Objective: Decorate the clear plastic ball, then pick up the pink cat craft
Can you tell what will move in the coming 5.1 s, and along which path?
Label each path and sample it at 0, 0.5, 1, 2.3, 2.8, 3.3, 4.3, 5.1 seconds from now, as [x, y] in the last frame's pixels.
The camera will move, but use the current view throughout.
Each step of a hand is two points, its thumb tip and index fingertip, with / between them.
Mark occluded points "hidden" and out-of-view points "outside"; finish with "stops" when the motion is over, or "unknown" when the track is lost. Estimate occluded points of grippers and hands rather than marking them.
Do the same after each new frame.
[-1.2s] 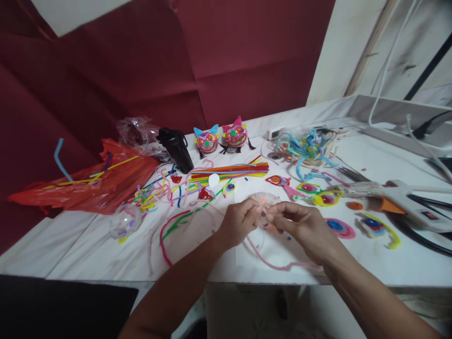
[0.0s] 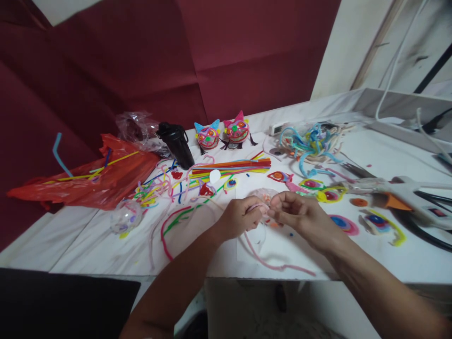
light pink pipe cleaner: [256, 255] [257, 254] [251, 257] [262, 247] [264, 253] [263, 261] [270, 231] [266, 238]
left hand: [266, 210]/[264, 216] [269, 206]/[267, 209] [279, 223]/[272, 213] [271, 197]/[269, 201] [282, 196]/[277, 203] [294, 196]/[278, 208] [276, 182]/[274, 193] [280, 195]/[279, 201]
right hand: [268, 212]/[272, 209] [269, 211]/[270, 205] [277, 214]/[275, 206] [280, 203]/[278, 197] [298, 203]/[283, 199] [293, 209]/[279, 198] [283, 187]/[280, 188] [285, 200]/[284, 200]

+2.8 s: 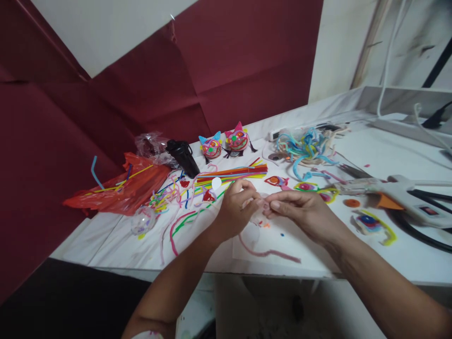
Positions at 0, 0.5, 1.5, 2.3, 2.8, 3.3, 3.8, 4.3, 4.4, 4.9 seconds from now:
light pink pipe cleaner: [246, 247] [244, 253] [254, 229] [252, 236] [253, 230] stops
left hand: [262, 199]/[261, 205] [270, 198]/[261, 210] [260, 187]/[261, 197] [265, 198]/[266, 204] [263, 194]/[262, 198] stops
right hand: [270, 205]/[265, 202] [268, 209]/[262, 201] [260, 191]/[264, 192] [265, 202]/[270, 203] [261, 192]/[267, 195] [267, 195]/[254, 191] [272, 197]/[255, 189] [269, 198]/[257, 191] [270, 198]/[256, 191] [265, 197]/[258, 190]

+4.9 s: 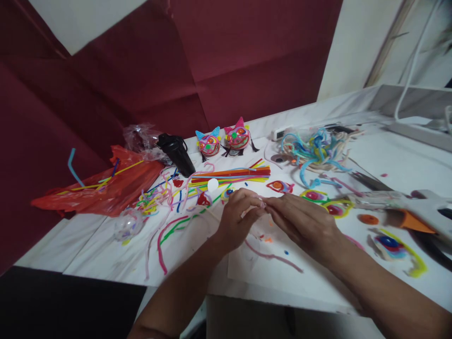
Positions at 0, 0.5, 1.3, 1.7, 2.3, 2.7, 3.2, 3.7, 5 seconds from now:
light pink pipe cleaner: [253, 250] [251, 252] [246, 255] [240, 256] [248, 254] [247, 253] [252, 249] [257, 247] [258, 244]
left hand: [267, 209]/[266, 213] [265, 207]/[265, 214] [270, 209]/[265, 212] [270, 211]/[267, 216] [267, 210]/[268, 215] [265, 208]/[266, 215] [264, 205]/[264, 212] [262, 203]/[262, 211] [259, 203]/[260, 211]
right hand: [271, 212]/[263, 204] [272, 212]/[261, 207] [266, 206]/[264, 207] [268, 212]/[273, 219] [265, 218]/[272, 219] [267, 215]/[270, 216] [267, 215]/[267, 212] [264, 208]/[269, 211] [267, 204]/[265, 201]

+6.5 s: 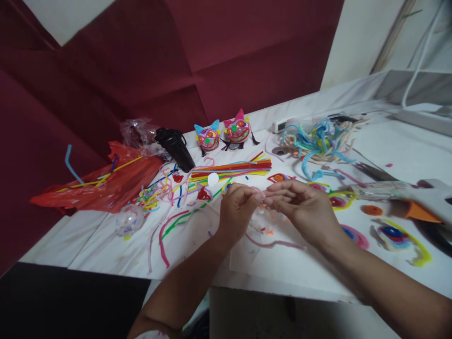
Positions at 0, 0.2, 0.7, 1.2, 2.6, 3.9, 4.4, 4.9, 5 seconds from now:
light pink pipe cleaner: [256, 243] [255, 245] [256, 248] [257, 246] [277, 251] [276, 251] [270, 250] [257, 248] [257, 252]
right hand: [264, 200]/[269, 192] [262, 201]/[267, 194] [262, 202]/[276, 189] [261, 200]/[276, 187] [260, 202]/[276, 192] [262, 199]/[262, 199] [263, 200]/[268, 201] [261, 204]/[264, 201] [262, 207]/[263, 202]

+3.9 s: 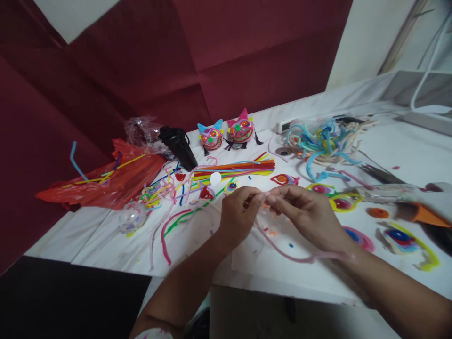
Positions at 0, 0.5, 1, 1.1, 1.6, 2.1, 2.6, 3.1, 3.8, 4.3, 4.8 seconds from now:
light pink pipe cleaner: [280, 250] [273, 250] [260, 248] [260, 251] [261, 243] [264, 237] [268, 237] [249, 237] [255, 237] [255, 228] [258, 233]
left hand: [262, 195]/[265, 200] [266, 196]/[267, 201] [269, 197]/[265, 203] [267, 199]/[268, 203] [271, 198]/[270, 202] [271, 197]/[269, 201] [266, 194]/[266, 201] [266, 198]/[270, 202] [264, 196]/[268, 204] [268, 196]/[266, 202] [263, 195]/[266, 203]

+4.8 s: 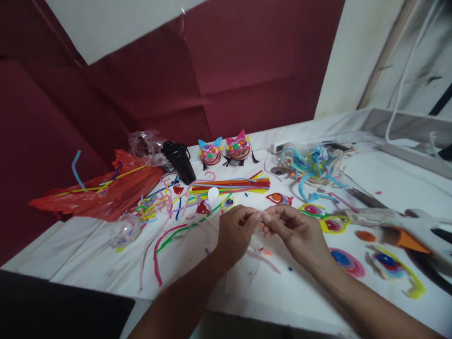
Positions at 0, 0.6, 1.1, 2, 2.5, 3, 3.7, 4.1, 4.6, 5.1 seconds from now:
light pink pipe cleaner: [254, 252] [250, 246] [256, 248] [254, 248] [252, 254] [261, 239] [260, 244] [255, 249] [255, 247] [255, 242]

